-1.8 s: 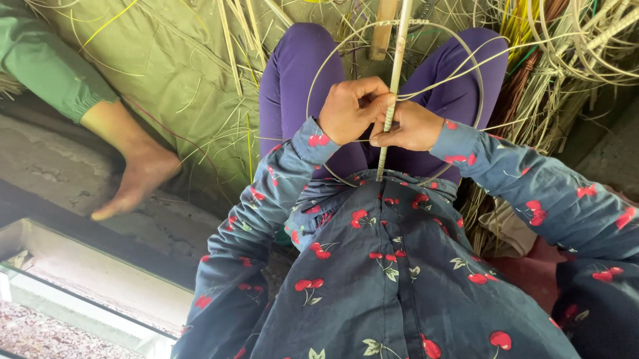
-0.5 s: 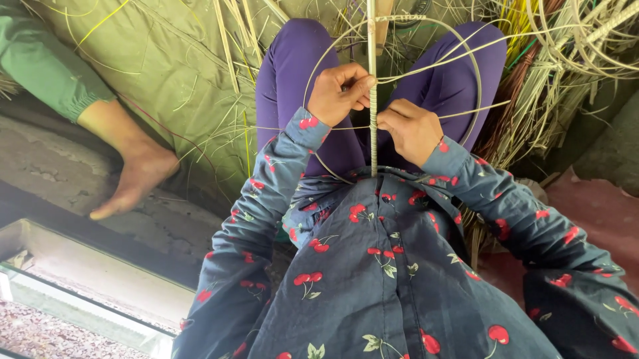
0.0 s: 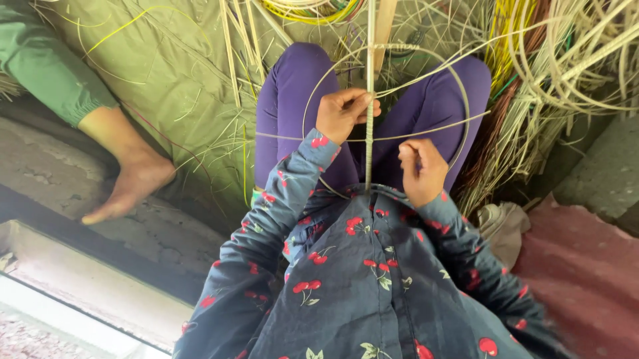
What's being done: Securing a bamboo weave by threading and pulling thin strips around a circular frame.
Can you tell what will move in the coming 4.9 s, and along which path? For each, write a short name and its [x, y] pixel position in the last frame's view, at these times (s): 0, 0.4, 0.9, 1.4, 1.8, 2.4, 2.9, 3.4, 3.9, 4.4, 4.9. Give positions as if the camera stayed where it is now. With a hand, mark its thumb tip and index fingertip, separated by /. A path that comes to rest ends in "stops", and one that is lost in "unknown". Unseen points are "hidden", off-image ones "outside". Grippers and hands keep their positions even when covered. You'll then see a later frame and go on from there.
bamboo stick with circular frame: [370, 115] [375, 108] [377, 108] [386, 112] [386, 110] [389, 107] [384, 102] [384, 100] [380, 98] stops
thin bamboo ring strip: [374, 140] [385, 139] [387, 140] [392, 145] [395, 147] [397, 149] [394, 147] [391, 147] [389, 143] [382, 143] [383, 141]
long flat binding strip: [439, 69] [442, 52] [447, 45] [445, 48] [446, 44] [452, 47] [449, 46] [446, 56] [443, 37] stops
left hand: [369, 97]/[373, 97] [372, 98]/[375, 94] [376, 101]/[377, 97] [387, 101]/[381, 88] [388, 102]/[386, 95] [389, 104]/[388, 98] [382, 102]/[382, 96] [381, 102]/[379, 95] [376, 99]/[370, 90] [290, 102]/[283, 89] [371, 92]/[374, 79]
right hand: [404, 146]/[399, 149] [450, 92]/[459, 70] [406, 83]/[402, 72] [405, 103]/[397, 98] [403, 99]/[393, 96] [409, 64]/[406, 68] [460, 49]/[469, 22] [386, 95]/[388, 100] [381, 91]/[386, 86] stops

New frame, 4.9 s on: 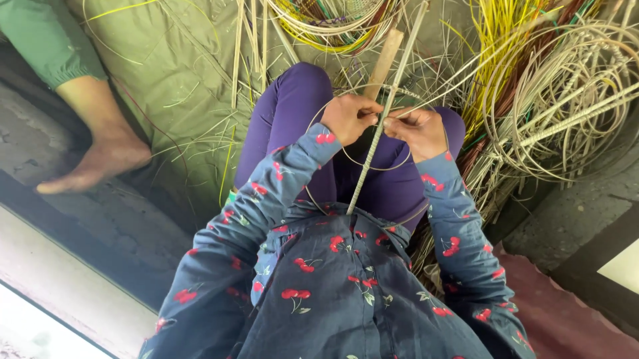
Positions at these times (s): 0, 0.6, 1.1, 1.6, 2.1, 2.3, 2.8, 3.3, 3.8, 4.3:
bamboo stick with circular frame: [379, 132] [383, 133] [381, 131] [378, 129] [385, 130] [390, 133] [395, 135] [379, 128] [385, 125] [390, 134]
thin bamboo ring strip: [377, 169] [376, 168] [375, 167] [364, 167] [380, 174] [388, 175] [396, 178] [383, 171] [380, 164] [400, 169]
long flat binding strip: [444, 92] [447, 89] [446, 92] [345, 222] [336, 208] [329, 200] [314, 190] [371, 82] [396, 117] [338, 150]
left hand: [375, 122]/[380, 111] [374, 129]/[377, 131] [375, 127]/[372, 129] [372, 135]/[370, 129] [377, 135]/[381, 131] [384, 136]/[383, 131] [388, 136]/[379, 135] [377, 127]/[371, 125] [389, 123]/[377, 125] [396, 123]/[390, 127]
right hand: [386, 123]/[389, 117] [399, 108]/[395, 106] [400, 111]/[397, 106] [360, 145]/[355, 139] [389, 136]/[390, 128] [389, 136]/[390, 130] [398, 126]/[379, 119] [381, 118]/[401, 94] [434, 103]/[451, 106] [339, 157]/[353, 157]

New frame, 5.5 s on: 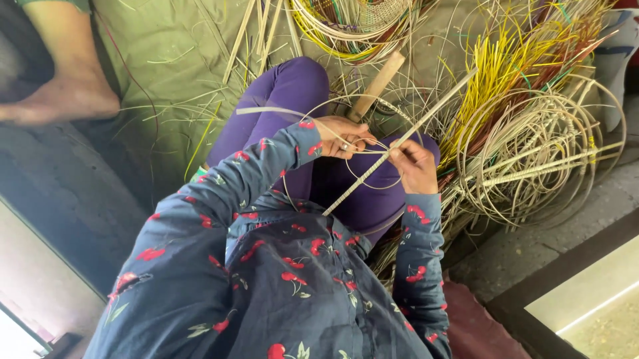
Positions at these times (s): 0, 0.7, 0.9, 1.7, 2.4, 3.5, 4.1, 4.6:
thin bamboo ring strip: [375, 187] [374, 188] [374, 187] [374, 185] [376, 192] [363, 182] [365, 180] [382, 199]
long flat binding strip: [334, 135] [330, 135] [332, 128] [376, 122] [383, 138] [381, 148] [383, 145] [405, 154]
left hand: [370, 127]/[373, 141] [375, 137]/[373, 137] [370, 133]/[367, 134] [388, 134]/[382, 130] [389, 120]/[379, 117] [380, 144]/[375, 146] [382, 141]/[378, 142] [395, 162]/[396, 158]
right hand: [391, 151]/[392, 148] [390, 149]/[390, 147] [388, 146]/[389, 145] [390, 147]/[389, 147] [396, 151]/[392, 147] [371, 156]/[382, 151] [379, 159]/[381, 159] [417, 135]/[404, 144]

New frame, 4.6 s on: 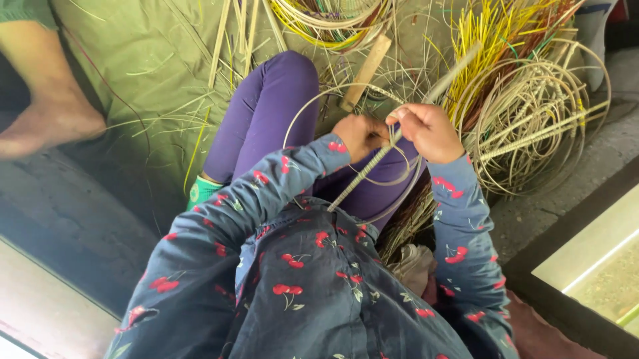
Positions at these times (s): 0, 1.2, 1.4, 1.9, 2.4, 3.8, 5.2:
long flat binding strip: [393, 135] [391, 137] [395, 135] [388, 132] [390, 95] [397, 116] [398, 93]
left hand: [387, 144]/[388, 140] [382, 140]/[379, 128] [382, 140]/[385, 134] [386, 136]/[379, 143] [385, 136]/[377, 139] [395, 129]/[388, 136] [396, 119]/[389, 130]
right hand: [403, 113]/[391, 125] [397, 137]/[401, 139] [399, 132]/[397, 135] [468, 104]/[430, 93] [391, 132]/[393, 129] [419, 119]/[416, 108] [411, 95]/[407, 91]

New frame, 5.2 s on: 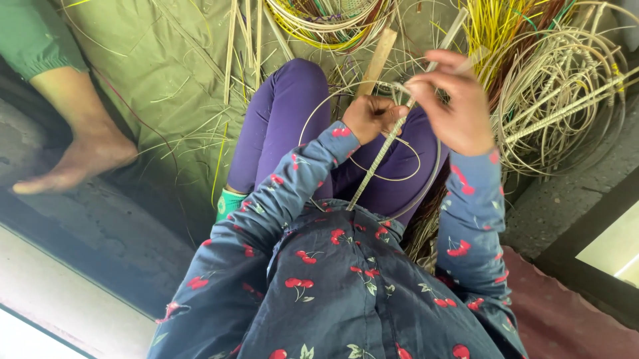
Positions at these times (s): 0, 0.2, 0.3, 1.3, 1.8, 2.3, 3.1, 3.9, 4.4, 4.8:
long flat binding strip: [401, 88] [389, 92] [380, 81] [446, 62] [442, 58] [431, 59] [401, 99] [399, 59] [389, 61] [383, 77]
left hand: [405, 113]/[399, 125] [401, 113]/[397, 122] [401, 109]/[392, 120] [401, 110]/[397, 90] [399, 114]/[403, 102] [399, 111]/[391, 86] [404, 109]/[402, 116] [397, 90]/[399, 103] [399, 102]/[398, 110] [388, 101]/[393, 101]
right hand: [413, 89]/[409, 85] [501, 80]/[513, 59] [429, 105]/[422, 95] [406, 102]/[404, 100] [405, 101]/[404, 104] [406, 107]/[406, 108] [408, 107]/[399, 95] [403, 108]/[402, 105] [398, 107]/[399, 109] [404, 115]/[394, 103]

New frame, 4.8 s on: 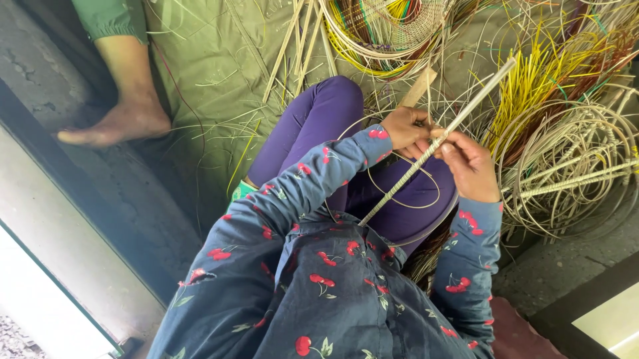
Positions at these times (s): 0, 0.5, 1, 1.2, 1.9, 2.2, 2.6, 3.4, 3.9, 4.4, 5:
bamboo stick with circular frame: [425, 156] [434, 161] [427, 154] [426, 156] [431, 160] [399, 151] [420, 157] [424, 164] stops
thin bamboo ring strip: [407, 206] [413, 208] [412, 195] [410, 197] [409, 203] [386, 180] [406, 188] [411, 203] stops
long flat binding strip: [430, 110] [438, 107] [451, 137] [447, 137] [448, 125] [413, 104] [417, 94] [407, 111] [405, 118] [417, 140] [412, 139]
left hand: [426, 133]/[430, 134] [448, 151]/[442, 123] [439, 145]/[442, 129] [434, 149]/[437, 134] [447, 140]/[438, 143] [419, 115]/[415, 101] [441, 123]/[439, 118] [434, 131]/[438, 124] [435, 132]/[438, 126] [430, 146]/[431, 140] [424, 143]/[425, 139]
right hand: [444, 147]/[437, 134] [446, 146]/[449, 141] [459, 142]/[453, 141] [458, 136]/[453, 138] [452, 117]/[452, 110] [453, 134]/[447, 124] [477, 143]/[477, 130] [436, 150]/[453, 130] [434, 149]/[451, 136] stops

